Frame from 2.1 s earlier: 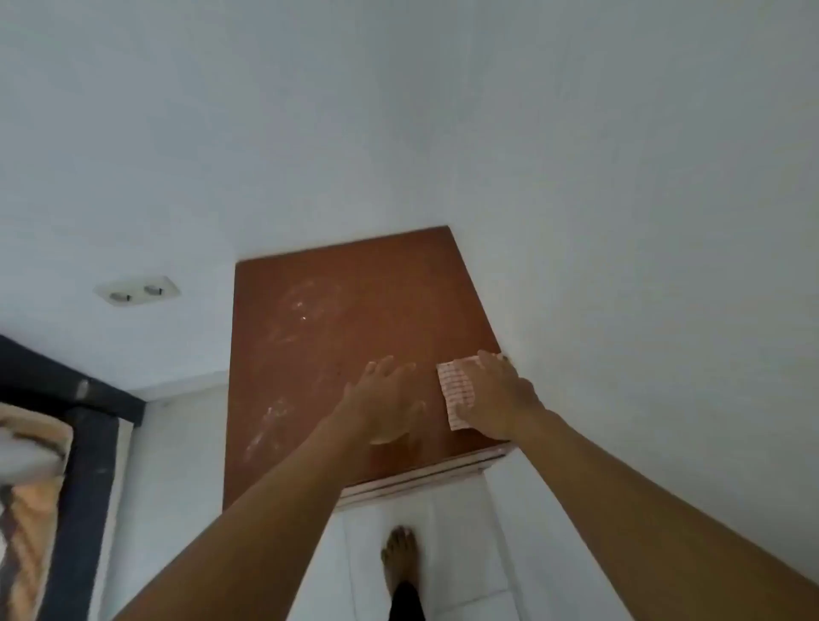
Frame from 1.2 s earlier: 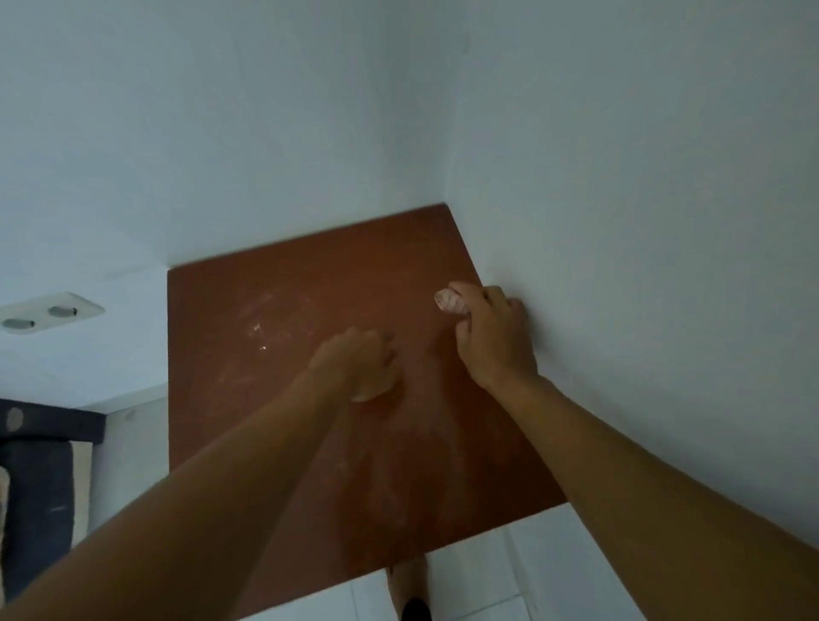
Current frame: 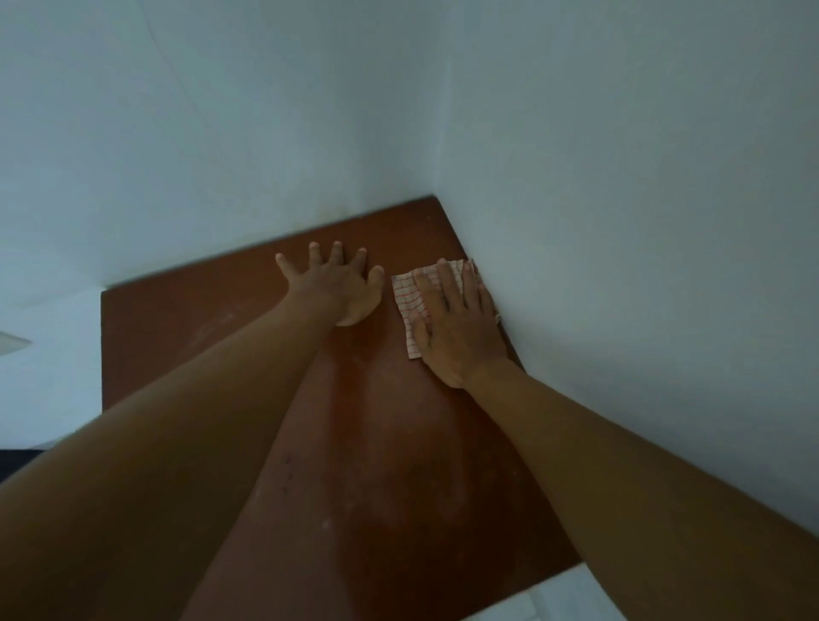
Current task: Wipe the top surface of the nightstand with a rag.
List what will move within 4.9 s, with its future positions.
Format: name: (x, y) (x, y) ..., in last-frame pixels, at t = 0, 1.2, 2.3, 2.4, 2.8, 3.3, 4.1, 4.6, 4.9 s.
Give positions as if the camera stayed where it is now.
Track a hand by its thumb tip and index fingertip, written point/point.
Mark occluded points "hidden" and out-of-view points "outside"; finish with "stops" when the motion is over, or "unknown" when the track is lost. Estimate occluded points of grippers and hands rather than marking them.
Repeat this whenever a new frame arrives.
red and white checked rag: (435, 301) (571, 616) (362, 246) (363, 249) (381, 291) (451, 465) (470, 593) (274, 254) (293, 267)
left hand: (379, 266)/(361, 245) (453, 499)/(425, 437) (313, 284)/(313, 259) (313, 283)/(313, 258) (322, 281)/(314, 262) (369, 442)/(357, 399) (343, 503)/(341, 446) (237, 305)/(247, 283) (235, 285)/(243, 268)
right hand: (416, 317)/(425, 271) outside/(574, 604) (334, 254)/(335, 219) (331, 260)/(336, 221) (344, 303)/(353, 263) (413, 482)/(418, 425) (495, 620)/(480, 555) (267, 254)/(274, 228) (262, 278)/(269, 241)

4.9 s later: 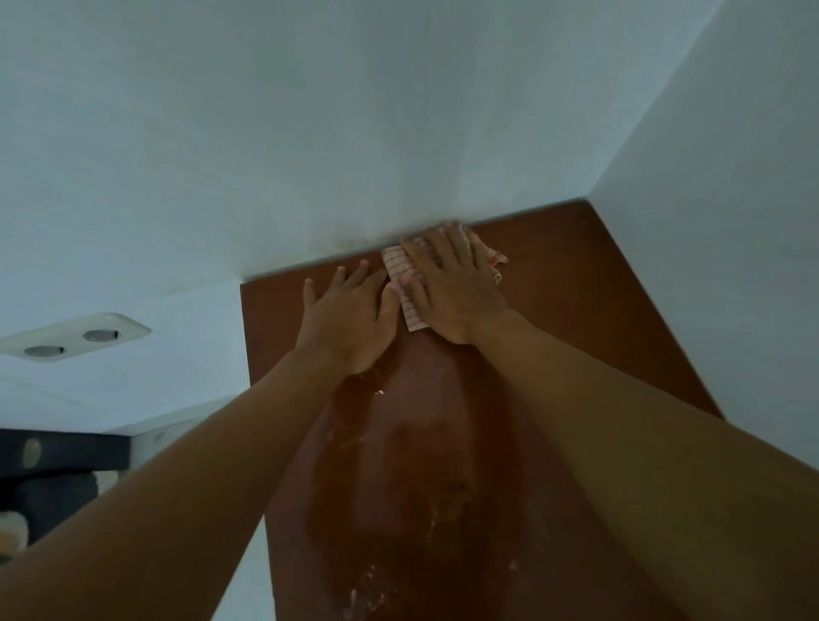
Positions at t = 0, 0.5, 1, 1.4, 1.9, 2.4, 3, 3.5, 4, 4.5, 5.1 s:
red and white checked rag: (439, 269) (455, 302) (537, 497) outside outside (342, 274) (365, 297) (420, 447) outside outside (269, 291)
left hand: (392, 286)/(387, 267) (407, 296)/(382, 269) (451, 473)/(415, 413) outside/(441, 588) outside/(375, 553) (300, 351)/(296, 318) (302, 327)/(298, 297) (335, 452)/(312, 405) outside/(338, 596) outside/(286, 590) (242, 342)/(252, 309)
right hand: (409, 279)/(411, 240) (421, 317)/(422, 273) (497, 517)/(495, 447) outside outside (353, 284)/(345, 252) (333, 311)/(331, 269) (383, 470)/(380, 407) outside outside (292, 295)/(264, 265)

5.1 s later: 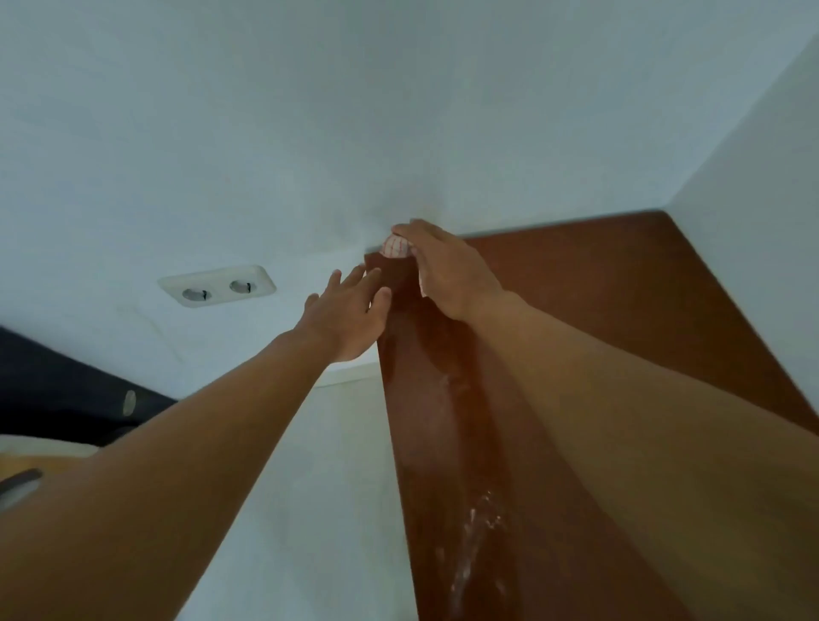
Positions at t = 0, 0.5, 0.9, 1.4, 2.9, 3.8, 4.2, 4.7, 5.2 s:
red and white checked rag: (403, 251) (416, 272) (443, 350) (518, 583) (372, 272) (410, 287) (427, 357) (463, 521) outside
left hand: (383, 286)/(382, 268) (372, 283)/(378, 259) (396, 320)/(378, 300) (436, 549)/(405, 493) (346, 310)/(338, 290) (428, 288)/(399, 259) (450, 360)/(415, 323) (487, 531)/(441, 481) outside
right hand: (423, 254)/(400, 230) (392, 280)/(387, 249) (413, 364)/(405, 323) (492, 620)/(468, 556) (381, 279)/(369, 251) (487, 297)/(478, 270) (499, 359)/(486, 323) (560, 495)/(535, 444) (636, 617)/(609, 549)

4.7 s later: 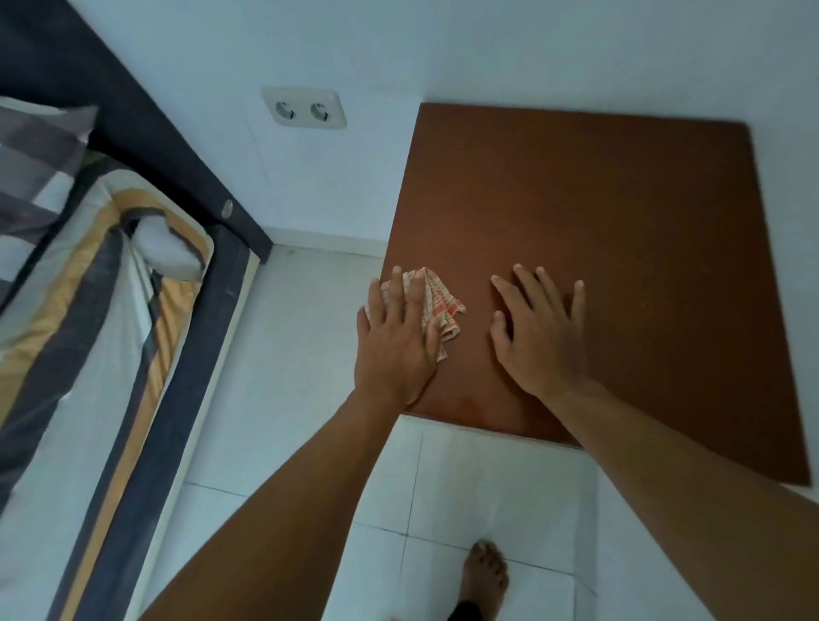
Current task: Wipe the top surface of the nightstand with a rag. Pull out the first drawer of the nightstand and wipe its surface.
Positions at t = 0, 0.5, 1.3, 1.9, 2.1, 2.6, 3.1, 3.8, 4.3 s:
red and white checked rag: (420, 309) (382, 428) (508, 387) (424, 334) (426, 285) (403, 409) (415, 520) (451, 572) (503, 543)
left hand: (434, 319)/(414, 279) (373, 502)/(367, 433) (533, 405)/(533, 358) (413, 345)/(416, 307) (421, 292)/(421, 257) (404, 437)/(420, 379) (426, 514)/(402, 480) (435, 528)/(429, 524) (421, 506)/(424, 507)
right hand: (501, 314)/(500, 280) (515, 395)/(519, 355) (576, 359)/(569, 315) (557, 366)/(570, 316) (556, 367)/(570, 314) (556, 377)/(565, 330) (428, 487)/(422, 458) (494, 544)/(471, 516) (517, 544)/(519, 551)

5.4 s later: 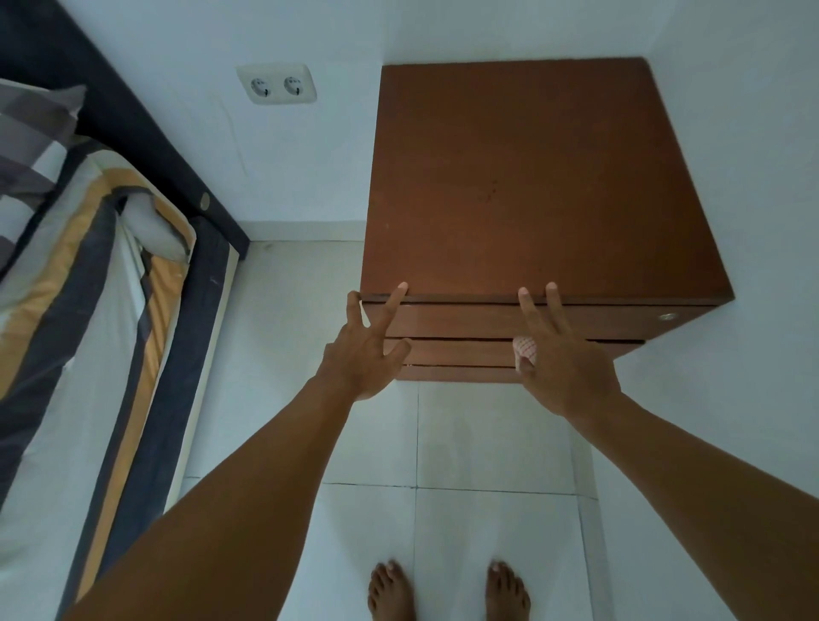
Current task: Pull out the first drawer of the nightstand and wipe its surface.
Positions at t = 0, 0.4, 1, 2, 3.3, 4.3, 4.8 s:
red and white checked rag: (525, 351) (527, 348) (524, 351) (391, 315) (648, 331) (498, 327) (688, 323)
wooden drawer with a keyhole: (514, 321) (515, 319) (528, 334) (528, 342) (529, 345) (544, 345) (527, 339)
left hand: (408, 337)/(402, 281) (412, 327)/(400, 280) (404, 317)/(399, 277) (355, 344)/(361, 302) (432, 352)/(396, 308) (413, 367)/(393, 315) (410, 363)/(396, 318)
right hand: (519, 357)/(525, 287) (520, 350)/(525, 284) (518, 348)/(524, 285) (399, 326)/(403, 307) (667, 353)/(665, 315) (493, 345)/(481, 314) (670, 343)/(680, 317)

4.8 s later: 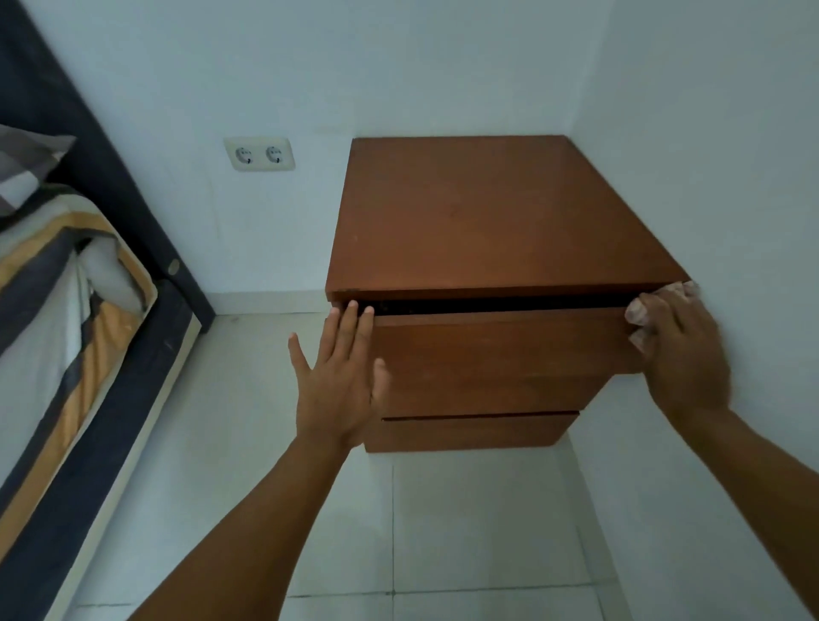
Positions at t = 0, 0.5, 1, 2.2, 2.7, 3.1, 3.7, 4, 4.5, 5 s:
red and white checked rag: (658, 314) (467, 334) (613, 327) (617, 332) (471, 355) (519, 359) (627, 359) (511, 331) (656, 317) (653, 323)
wooden drawer with a keyhole: (504, 344) (516, 369) (506, 367) (505, 368) (514, 367) (501, 365) (504, 366) (497, 367) stops
left hand: (380, 359)/(365, 314) (382, 359)/(367, 314) (387, 359)/(368, 315) (405, 367)/(371, 316) (407, 369)/(371, 318) (412, 370)/(372, 320) stops
right hand: (646, 338)/(648, 309) (463, 354)/(459, 318) (608, 333)/(622, 303) (582, 344)/(615, 308) (473, 375)/(466, 347) (491, 371)/(516, 343) (609, 382)/(641, 351) (512, 356)/(493, 322) (657, 351)/(662, 303) (630, 354)/(683, 312)

